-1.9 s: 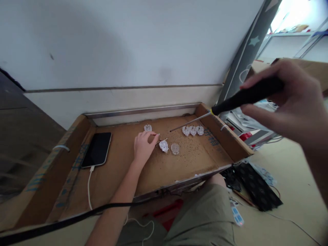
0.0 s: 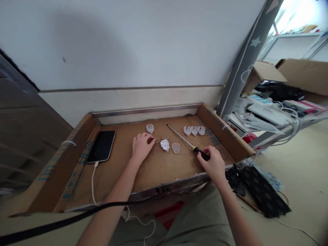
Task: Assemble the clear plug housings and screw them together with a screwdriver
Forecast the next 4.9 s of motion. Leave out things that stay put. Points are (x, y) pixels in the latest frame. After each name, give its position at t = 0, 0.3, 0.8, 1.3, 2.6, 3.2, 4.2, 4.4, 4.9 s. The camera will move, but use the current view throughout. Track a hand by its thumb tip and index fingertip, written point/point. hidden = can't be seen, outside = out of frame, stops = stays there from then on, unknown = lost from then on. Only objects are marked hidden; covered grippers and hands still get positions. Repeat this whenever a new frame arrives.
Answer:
black and yellow screwdriver: (196, 150) (196, 149) (196, 150) (196, 149) (196, 147) (196, 147) (213, 121) (222, 117) (205, 122)
left hand: (155, 139)/(154, 140) (155, 140)/(154, 142) (156, 141)/(156, 143) (157, 142)/(156, 143) (176, 148)/(176, 147) stops
right hand: (199, 151)/(205, 151) (199, 151)/(205, 151) (199, 151)/(205, 151) (199, 151)/(205, 151) (199, 149)/(205, 150) (199, 149)/(204, 149) (233, 91)/(234, 100) (258, 68)/(251, 88) (219, 83)/(222, 97)

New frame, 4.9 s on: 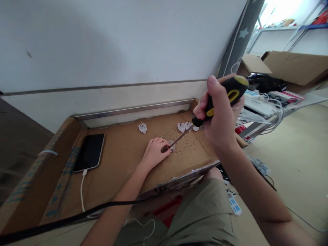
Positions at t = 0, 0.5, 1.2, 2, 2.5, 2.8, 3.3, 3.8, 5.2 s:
black and yellow screwdriver: (198, 121) (199, 120) (197, 118) (181, 109) (179, 108) (175, 109) (174, 108) (176, 111) (173, 115)
right hand: (211, 79)/(214, 94) (211, 76)/(213, 92) (209, 73)/(211, 89) (192, 67)/(186, 70) (173, 86)/(171, 74) (170, 94)/(167, 79) (178, 97)/(167, 82) (181, 95)/(176, 75) (158, 98)/(170, 79)

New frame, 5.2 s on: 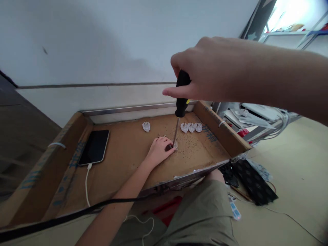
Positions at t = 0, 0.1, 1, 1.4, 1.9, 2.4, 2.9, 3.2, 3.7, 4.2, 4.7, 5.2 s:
black and yellow screwdriver: (180, 112) (178, 110) (179, 109) (178, 110) (181, 109) (179, 111) (203, 112) (201, 111) (198, 112) (204, 108) (194, 106) (193, 104)
right hand: (167, 95)/(179, 77) (170, 98)/(174, 79) (163, 90)/(179, 72) (165, 96)/(177, 85) (168, 97)/(177, 83) (161, 86)/(174, 99) (210, 68)/(213, 88) (204, 69)/(210, 90) (201, 71)/(206, 88) (228, 66)/(224, 76) (190, 79)/(201, 65) (190, 83)/(197, 73)

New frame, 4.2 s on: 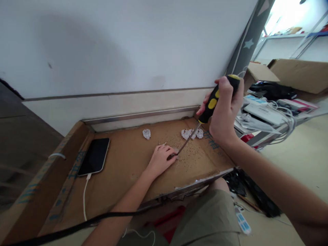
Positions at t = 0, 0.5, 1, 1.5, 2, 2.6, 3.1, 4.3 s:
black and yellow screwdriver: (203, 119) (193, 118) (192, 115) (184, 121) (187, 121) (190, 122) stops
right hand: (224, 79)/(221, 87) (187, 92)/(197, 78) (187, 96)/(195, 84) (180, 107)/(175, 99) (182, 111)/(178, 99) unknown

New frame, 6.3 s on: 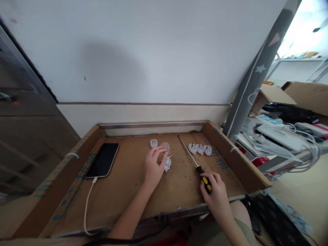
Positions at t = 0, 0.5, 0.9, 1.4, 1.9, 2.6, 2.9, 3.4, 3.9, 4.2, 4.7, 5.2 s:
clear plug housing: (165, 148) (168, 140) (176, 143) (170, 147) (170, 149) (168, 149) (167, 150) (170, 146) (174, 143) stops
left hand: (166, 154)/(167, 152) (168, 147)/(170, 143) (165, 154)/(165, 154) (163, 154)/(164, 154) (166, 150)/(168, 147) (163, 149)/(167, 147) (163, 149)/(167, 146) (164, 149)/(166, 143) (171, 156)/(171, 155) stops
right hand: (201, 181)/(201, 176) (170, 140)/(169, 140) (178, 142)/(176, 141) (173, 145)/(172, 145) (172, 145)/(171, 146) (171, 146)/(169, 146) (171, 146)/(169, 146) (174, 144)/(171, 144) (177, 142)/(174, 141) stops

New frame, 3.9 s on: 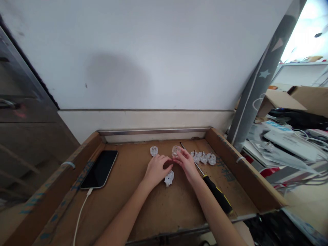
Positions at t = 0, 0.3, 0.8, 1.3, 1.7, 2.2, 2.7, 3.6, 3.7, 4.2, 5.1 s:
clear plug housing: (176, 151) (177, 149) (177, 151) (177, 152) (175, 152) (171, 156) (172, 156) (173, 152) (173, 151) (171, 152) (168, 159)
small brass plug pin: hidden (172, 163) (170, 164) (170, 164) (167, 163) (168, 152) (170, 153) hidden hidden hidden hidden
small brass plug pin: hidden hidden hidden hidden hidden hidden hidden (163, 169) (163, 168) (164, 165) (166, 158)
left hand: (172, 166)/(172, 164) (172, 165)/(172, 165) (170, 166)/(169, 165) (170, 164)/(170, 164) (167, 164)/(168, 165) (167, 153)/(167, 152) (169, 155)/(168, 154) (159, 169)/(161, 169) (159, 168)/(161, 169) (160, 167)/(161, 167) (164, 160)/(165, 158)
right hand: (178, 150)/(176, 148) (180, 148)/(179, 147) (179, 149)/(178, 148) (180, 149)/(178, 148) (179, 150)/(177, 149) (174, 153)/(170, 153) (175, 153)/(171, 152) (178, 150)/(173, 149) (177, 150)/(172, 149) (175, 152)/(171, 150) (169, 158)/(166, 154)

